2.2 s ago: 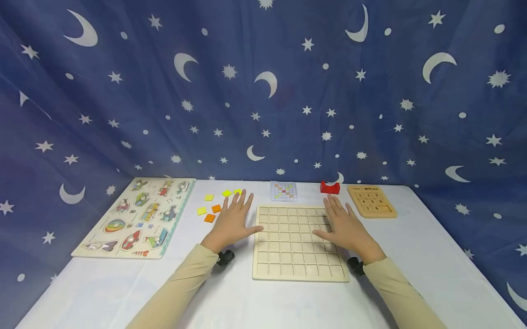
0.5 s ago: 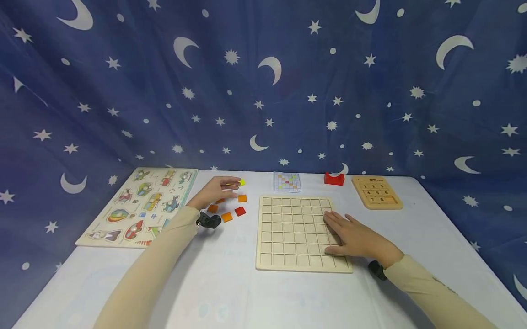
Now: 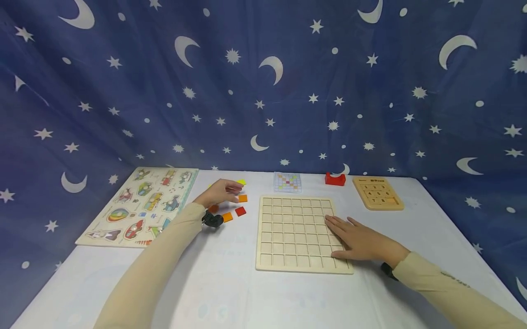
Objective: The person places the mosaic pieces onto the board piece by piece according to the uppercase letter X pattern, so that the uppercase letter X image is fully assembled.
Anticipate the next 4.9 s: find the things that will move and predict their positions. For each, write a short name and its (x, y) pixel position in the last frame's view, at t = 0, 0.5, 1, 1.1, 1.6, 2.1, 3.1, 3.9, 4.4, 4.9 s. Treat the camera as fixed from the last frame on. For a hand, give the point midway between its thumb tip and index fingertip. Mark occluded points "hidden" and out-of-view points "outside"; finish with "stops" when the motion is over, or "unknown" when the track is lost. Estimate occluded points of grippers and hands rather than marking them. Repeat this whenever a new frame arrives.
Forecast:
orange square tile: (243, 198) (244, 198) (243, 198) (243, 198) (249, 195) (269, 202) (277, 209) stops
left hand: (241, 194) (242, 198) (242, 200) (242, 199) (248, 196) (268, 203) (275, 209) (265, 201) (235, 194) (226, 212)

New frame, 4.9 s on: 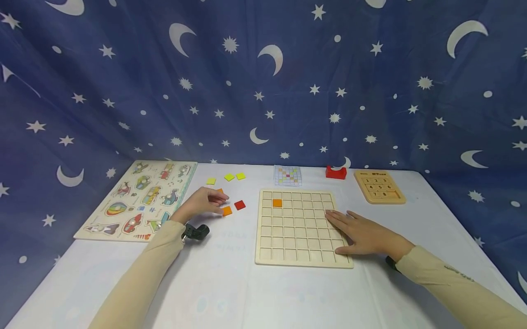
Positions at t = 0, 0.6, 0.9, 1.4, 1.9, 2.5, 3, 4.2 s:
orange square tile: (226, 210) (226, 211) (226, 212) (228, 213) (229, 213) (233, 209) (260, 204) (287, 210)
left hand: (225, 206) (227, 212) (227, 212) (227, 213) (227, 214) (232, 210) (258, 205) (285, 211)
right hand: (328, 233) (327, 224) (327, 218) unknown

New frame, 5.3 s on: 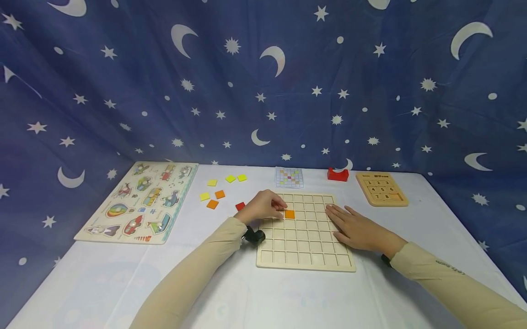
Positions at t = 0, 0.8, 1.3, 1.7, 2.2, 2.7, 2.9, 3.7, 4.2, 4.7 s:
red square tile: (240, 206) (240, 206) (241, 206) (243, 207) (245, 208) (244, 209) (244, 209) (246, 205) (256, 201) (275, 203)
left hand: (283, 214) (249, 199) (241, 206) (243, 208) (244, 209) (242, 211) (242, 211) (244, 207) (255, 203) (274, 205)

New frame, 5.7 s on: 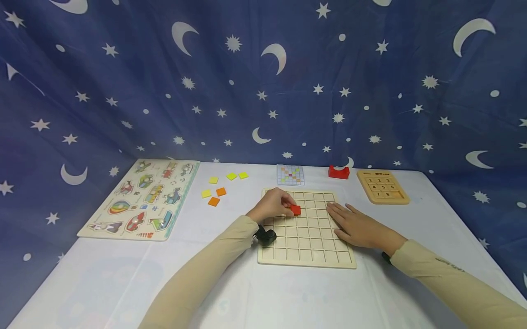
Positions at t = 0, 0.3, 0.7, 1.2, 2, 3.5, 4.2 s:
red square tile: (295, 209) (299, 214) (300, 219) stops
left hand: (294, 211) (297, 216) (298, 220) (298, 222) (299, 222) (245, 194) (231, 173)

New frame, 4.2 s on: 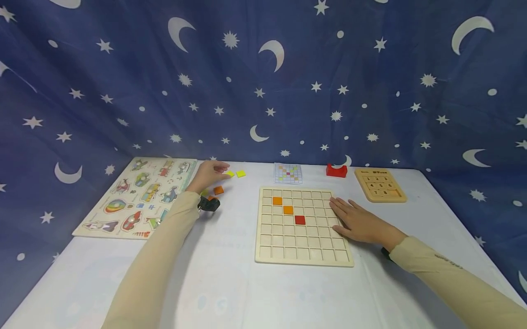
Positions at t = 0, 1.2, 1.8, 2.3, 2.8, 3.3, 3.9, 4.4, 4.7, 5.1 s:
yellow square tile: (240, 174) (241, 174) (242, 175) (244, 179) (246, 182) (247, 185) (247, 191) (247, 190) (249, 189) (266, 187)
left hand: (229, 172) (242, 174) (242, 175) (244, 179) (246, 183) (246, 186) (246, 191) (245, 191) (248, 190) (265, 189)

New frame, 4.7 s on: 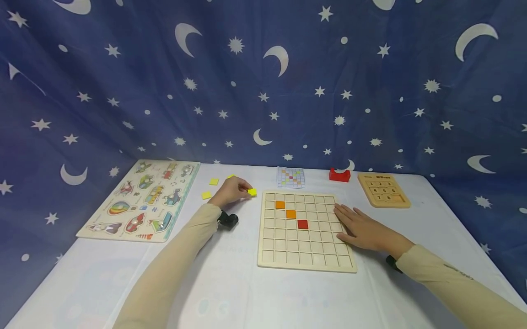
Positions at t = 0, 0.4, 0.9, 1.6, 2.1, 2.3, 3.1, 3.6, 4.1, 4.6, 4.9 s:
yellow square tile: (252, 192) (269, 190) (297, 198) (310, 210) (313, 214) stops
left hand: (251, 193) (268, 192) (295, 200) (308, 213) (311, 216) (310, 216) (307, 211) (286, 195) (262, 185) (242, 177) (236, 175)

